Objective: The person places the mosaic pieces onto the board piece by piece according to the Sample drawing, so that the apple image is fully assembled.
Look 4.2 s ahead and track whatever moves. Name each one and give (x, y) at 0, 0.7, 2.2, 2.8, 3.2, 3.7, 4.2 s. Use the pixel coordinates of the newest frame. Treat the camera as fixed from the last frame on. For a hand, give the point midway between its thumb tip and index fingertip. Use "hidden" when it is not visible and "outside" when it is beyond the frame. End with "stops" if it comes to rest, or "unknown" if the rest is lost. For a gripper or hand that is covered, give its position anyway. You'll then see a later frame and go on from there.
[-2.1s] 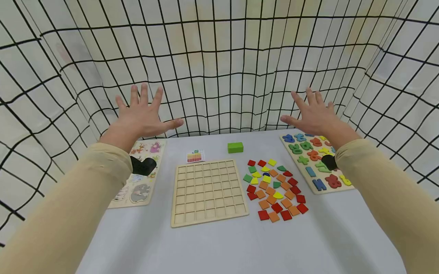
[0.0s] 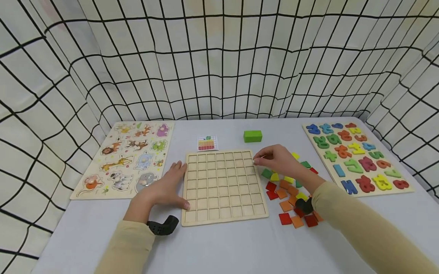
dark blue mosaic piece: hidden (213, 155) (211, 165) stops
green quarter-circle tile: (299, 183) (299, 183) (299, 183) (299, 183) (299, 183) (298, 182) (288, 170)
right hand: (246, 162) (205, 153) (206, 165) (256, 155) (263, 161) (287, 182) (275, 173)

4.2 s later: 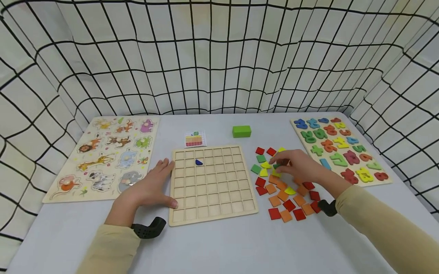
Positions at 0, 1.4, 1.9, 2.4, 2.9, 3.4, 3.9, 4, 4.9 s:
green quarter-circle tile: (276, 166) (209, 154) stops
green square tile: (261, 158) (261, 158) (261, 158) (261, 158) (258, 157) (228, 152) (218, 152) stops
right hand: (264, 169) (199, 152) (219, 145) (252, 158) (249, 157) (221, 150) (210, 149) (210, 149) (250, 149)

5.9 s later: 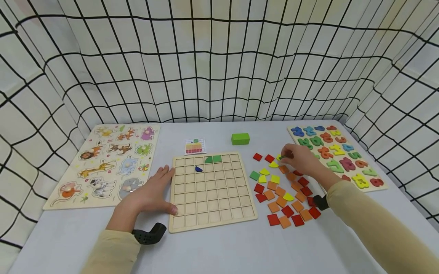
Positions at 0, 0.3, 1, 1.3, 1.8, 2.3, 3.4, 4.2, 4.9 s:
green quarter-circle tile: (282, 158) (254, 157) (219, 165) stops
green square tile: (254, 176) (254, 176) (254, 176) (254, 176) (254, 176) (254, 176) (235, 165) (210, 168) (208, 168)
right hand: (272, 160) (243, 157) (211, 161) (211, 164) (212, 167) (238, 168) (228, 165) (201, 165) (202, 169)

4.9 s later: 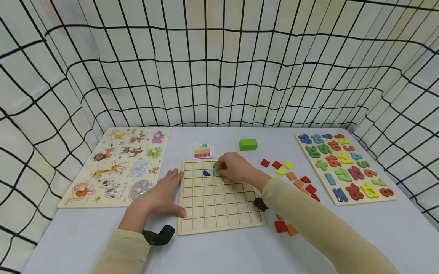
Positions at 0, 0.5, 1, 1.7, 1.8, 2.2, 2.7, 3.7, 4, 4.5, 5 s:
yellow quarter-circle tile: (281, 171) (281, 171) (281, 171) (281, 171) (281, 171) (281, 171) (281, 171) (275, 166) (251, 169) (216, 173) (192, 179)
right hand: (211, 173) (249, 164) (273, 164) (271, 167) (271, 166) (278, 172) (278, 174) (262, 168) (243, 168) (208, 172) (183, 176)

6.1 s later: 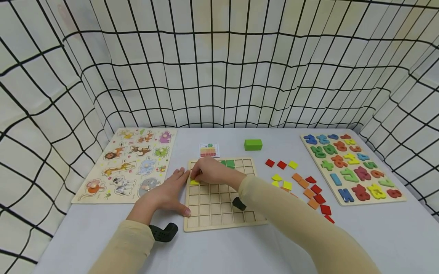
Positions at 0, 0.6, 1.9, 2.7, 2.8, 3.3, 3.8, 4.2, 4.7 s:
yellow square tile: (287, 185) (287, 185) (284, 179) (206, 177) (203, 180) stops
right hand: (186, 178) (243, 161) (275, 179) (200, 175) (197, 176) (195, 178) (220, 170) (263, 166) (265, 181)

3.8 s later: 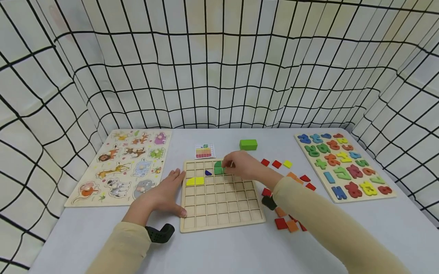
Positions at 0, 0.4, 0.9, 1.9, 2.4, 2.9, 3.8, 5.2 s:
yellow quarter-circle tile: (270, 183) (270, 183) (271, 184) (237, 177) (213, 179) (209, 180) stops
yellow quarter-circle tile: (272, 177) (272, 177) (272, 177) (272, 177) (272, 177) (272, 177) (272, 177) (235, 172)
right hand: (216, 170) (258, 166) (261, 180) (227, 175) (205, 178) (203, 180) (241, 166) (226, 169)

